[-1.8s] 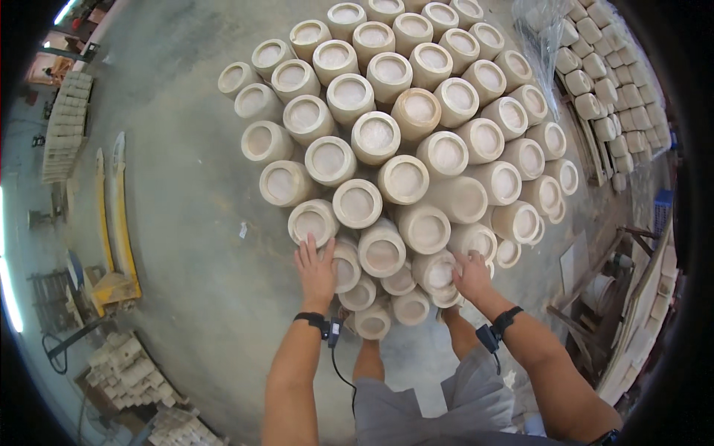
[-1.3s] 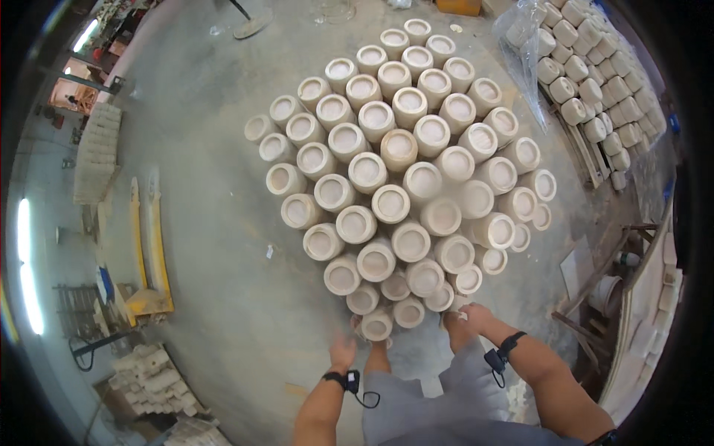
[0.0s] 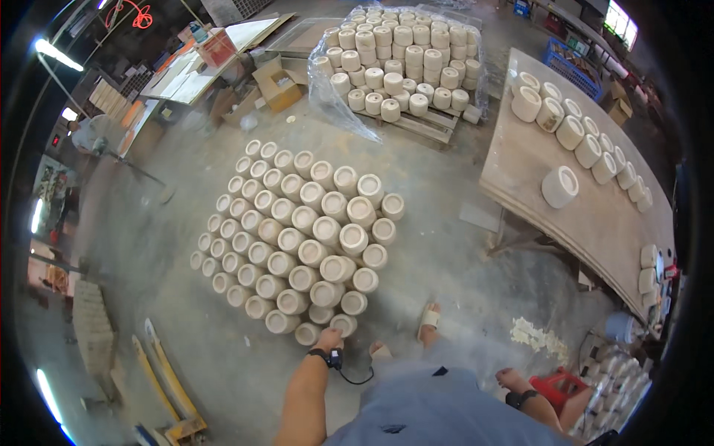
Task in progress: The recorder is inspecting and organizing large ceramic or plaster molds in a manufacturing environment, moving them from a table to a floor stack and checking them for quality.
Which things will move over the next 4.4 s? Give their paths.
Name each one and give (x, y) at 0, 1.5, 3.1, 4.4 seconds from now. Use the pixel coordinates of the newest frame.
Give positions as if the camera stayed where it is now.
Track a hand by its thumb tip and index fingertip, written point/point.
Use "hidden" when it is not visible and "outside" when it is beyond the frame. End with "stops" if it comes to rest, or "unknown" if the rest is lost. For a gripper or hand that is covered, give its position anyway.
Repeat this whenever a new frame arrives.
left hand: (340, 330)/(340, 335) (355, 272)/(347, 256) (352, 285)/(329, 267) (337, 324)/(338, 325)
right hand: (496, 375)/(496, 378) (475, 383)/(474, 386) (362, 259)/(370, 258) (377, 309)/(381, 309)

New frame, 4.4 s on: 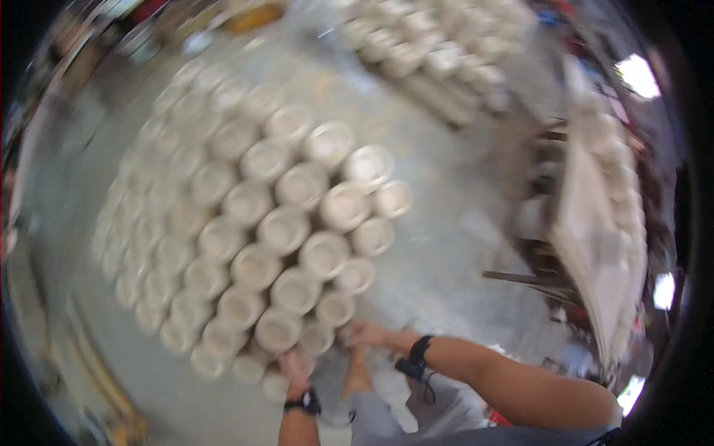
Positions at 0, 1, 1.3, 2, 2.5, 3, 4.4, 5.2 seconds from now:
pale cylindrical mold: (614, 249) (614, 249) (614, 249) (601, 246) (618, 268) (604, 269) (603, 248) (606, 248)
pale cylindrical mold: hidden (636, 229) (636, 229) (636, 229) (630, 228) (626, 269) (619, 262) (619, 262)
left hand: (290, 349)/(291, 348) (423, 300)/(420, 280) (577, 276)/(588, 241) (596, 242)/(573, 215) (613, 265)/(597, 252) (599, 266)/(579, 257) (587, 249)/(584, 230) (591, 249)/(588, 230)
right hand: (347, 340)/(349, 335) (473, 415)/(471, 414) (480, 419)/(474, 420) (597, 313)/(603, 303) (612, 227)/(622, 215) (617, 267)/(609, 258) (608, 205)/(611, 186) (602, 191)/(608, 167)

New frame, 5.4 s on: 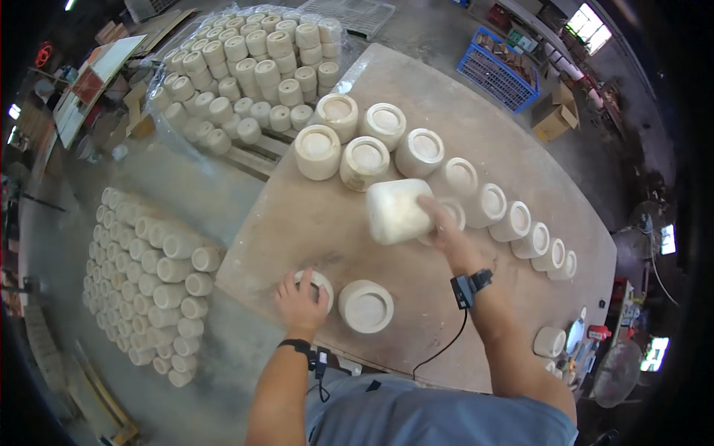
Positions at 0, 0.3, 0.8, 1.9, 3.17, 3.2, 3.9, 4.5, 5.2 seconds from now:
pale cylindrical mold: (311, 291) (314, 291) (311, 291) (309, 293) (289, 283) (291, 280) (320, 297) stops
pale cylindrical mold: (399, 211) (407, 238) (345, 257) (351, 255) stops
pale cylindrical mold: (445, 220) (445, 220) (445, 220) (444, 262) (522, 346) (523, 349) (532, 349) stops
pale cylindrical mold: (563, 265) (563, 265) (563, 265) (563, 265) (563, 265) (563, 265) (563, 265) (550, 286) (487, 326)
left hand: (321, 290)/(309, 271) (323, 289)/(311, 270) (316, 289)/(301, 267) (311, 289)/(296, 270) (289, 273)/(277, 255) (289, 272)/(277, 254) (329, 337)/(316, 327) (299, 382)/(286, 379) (411, 374)/(399, 357)
right hand: (421, 198)/(406, 192) (434, 222)/(401, 214) (338, 282)/(350, 236) (460, 250)/(434, 242) (515, 344)/(536, 353) (517, 343)/(536, 353) (541, 275)/(568, 261) (543, 288)/(557, 276) (505, 310)/(481, 303)

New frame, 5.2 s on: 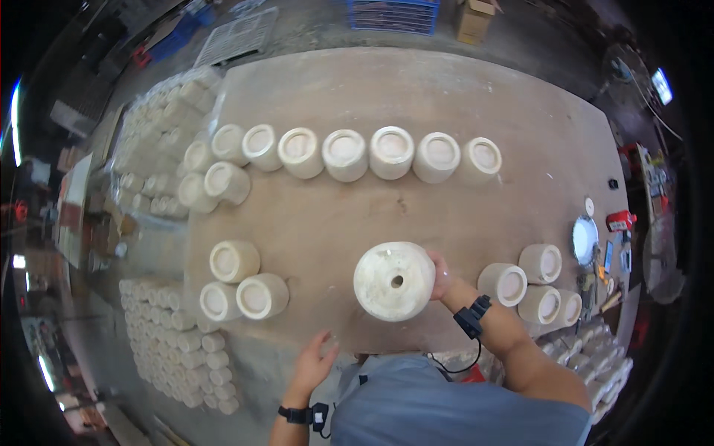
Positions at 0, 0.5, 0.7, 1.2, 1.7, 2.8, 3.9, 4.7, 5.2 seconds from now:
pale cylindrical mold: (221, 301) (221, 301) (221, 301) (221, 301) (221, 301) (221, 301) hidden (230, 295) (238, 369)
pale cylindrical mold: (262, 295) (262, 295) (262, 295) (262, 295) (262, 295) (262, 295) (262, 295) (261, 298) (264, 362)
pale cylindrical mold: (394, 281) (317, 286) (296, 293) (300, 291) (300, 291) (300, 291) (300, 291) (300, 291) (310, 285)
pale cylindrical mold: (481, 161) (481, 161) (481, 161) (471, 159) (457, 221) (363, 290) hidden hidden (356, 238)
left hand: (338, 349)/(327, 335) (326, 337)/(317, 326) (302, 330)/(288, 320) (300, 373)/(304, 371) (314, 364)/(311, 361) (324, 358)/(320, 349) (281, 265)/(265, 254) (269, 277)/(260, 278) (270, 343)/(269, 347)
right hand: (425, 251)/(393, 254) (324, 304)/(313, 259) (301, 318)/(283, 283) (459, 175)/(476, 133) (464, 213)/(458, 201) (385, 285)/(366, 257) (350, 249)/(359, 239) (337, 261)/(346, 252) (340, 246)/(346, 229)

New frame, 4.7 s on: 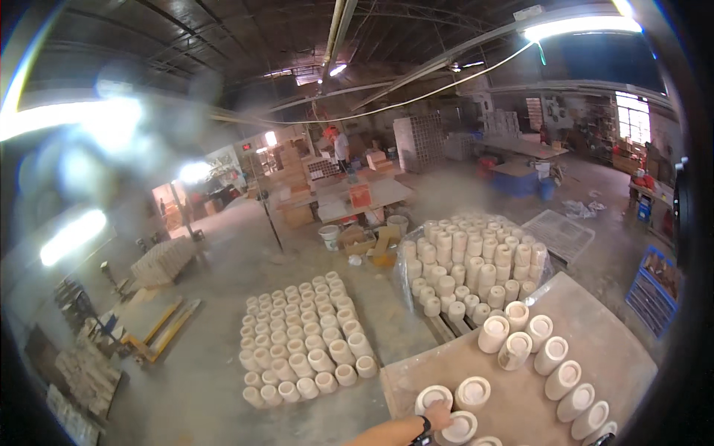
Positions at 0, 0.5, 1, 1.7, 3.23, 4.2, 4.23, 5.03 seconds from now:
pale cylindrical mold: (434, 403) (369, 433) outside outside hidden (227, 405) (230, 403) (248, 395)
pale cylindrical mold: (456, 428) outside outside outside (216, 436) (257, 406) (258, 404) (271, 396)
pale cylindrical mold: (484, 443) outside outside (348, 445) (340, 369) stops
pale cylindrical mold: hidden outside outside outside (364, 366) stops
left hand: (452, 422)/(444, 415) outside outside outside (201, 428)/(194, 426) (243, 406)/(240, 410) (246, 404)/(242, 408) (262, 394)/(259, 399)
right hand: outside outside outside outside (354, 386)/(360, 387) (369, 393)/(379, 389) (372, 397)/(380, 394) (358, 427)/(365, 429)

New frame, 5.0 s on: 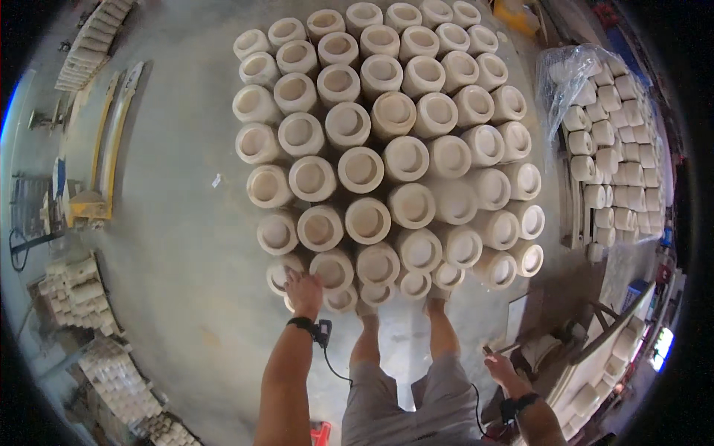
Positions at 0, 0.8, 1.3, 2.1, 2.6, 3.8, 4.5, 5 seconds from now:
pale cylindrical mold: (331, 271) (316, 269) hidden hidden hidden hidden hidden hidden
pale cylindrical mold: (586, 396) (586, 396) (586, 396) (586, 396) (586, 396) (584, 391) (570, 416) (569, 420)
pale cylindrical mold with stained end: (625, 340) (625, 340) (625, 340) (625, 340) (625, 340) (614, 348) (605, 409) (590, 395)
left hand: (317, 277)/(308, 279) (327, 301)/(312, 298) (334, 307)/(334, 300) (423, 320)/(416, 313) (580, 353)/(578, 345) (619, 330)/(609, 321) (615, 381)/(602, 381) (596, 368)/(590, 369)
right hand: (484, 362)/(485, 358) (476, 354)/(476, 350) (506, 346)/(500, 344) (431, 438)/(429, 433) (378, 441)/(375, 441) (569, 390)/(588, 380) (568, 416)/(573, 402) (565, 420)/(571, 408)

